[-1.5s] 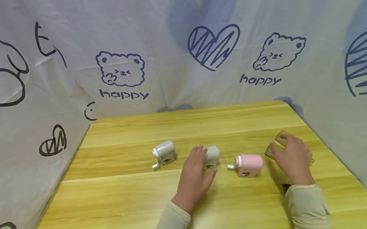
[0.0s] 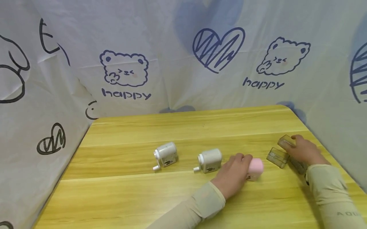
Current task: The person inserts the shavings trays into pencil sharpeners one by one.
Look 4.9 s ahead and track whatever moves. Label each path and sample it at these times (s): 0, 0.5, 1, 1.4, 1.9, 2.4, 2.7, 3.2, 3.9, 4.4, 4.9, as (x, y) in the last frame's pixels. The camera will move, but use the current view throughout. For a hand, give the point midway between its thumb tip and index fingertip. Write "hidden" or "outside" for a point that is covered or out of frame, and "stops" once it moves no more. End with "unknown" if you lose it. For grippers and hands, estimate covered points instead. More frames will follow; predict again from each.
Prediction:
pink pencil sharpener: (253, 169) (242, 172) (240, 172) (241, 172) (241, 172) (242, 172) (242, 171) (245, 169) stops
clear pinkish shavings tray: (287, 142) (288, 141) (279, 139) (268, 156) (267, 167) (263, 169) (261, 170) (262, 169) (258, 171) stops
left hand: (244, 163) (234, 166) (230, 166) (230, 166) (231, 165) (231, 165) (230, 165) (231, 163) stops
right hand: (281, 139) (285, 138) (275, 138) (265, 153) (262, 163) (259, 167) (257, 167) (258, 165) (254, 167) stops

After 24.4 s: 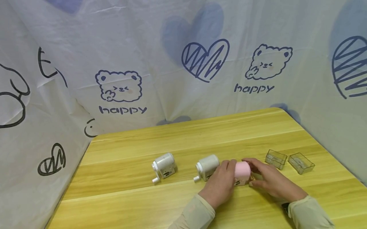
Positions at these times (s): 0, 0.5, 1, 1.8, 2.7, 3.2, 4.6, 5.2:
pink pencil sharpener: (241, 173) (241, 173) (241, 173) (241, 173) (241, 173) (241, 173) (247, 161) (244, 161)
left hand: (231, 168) (231, 168) (231, 168) (231, 168) (231, 168) (231, 167) (235, 155) (225, 152)
right hand: (240, 168) (239, 168) (239, 168) (239, 168) (238, 167) (237, 167) (266, 153) (267, 156)

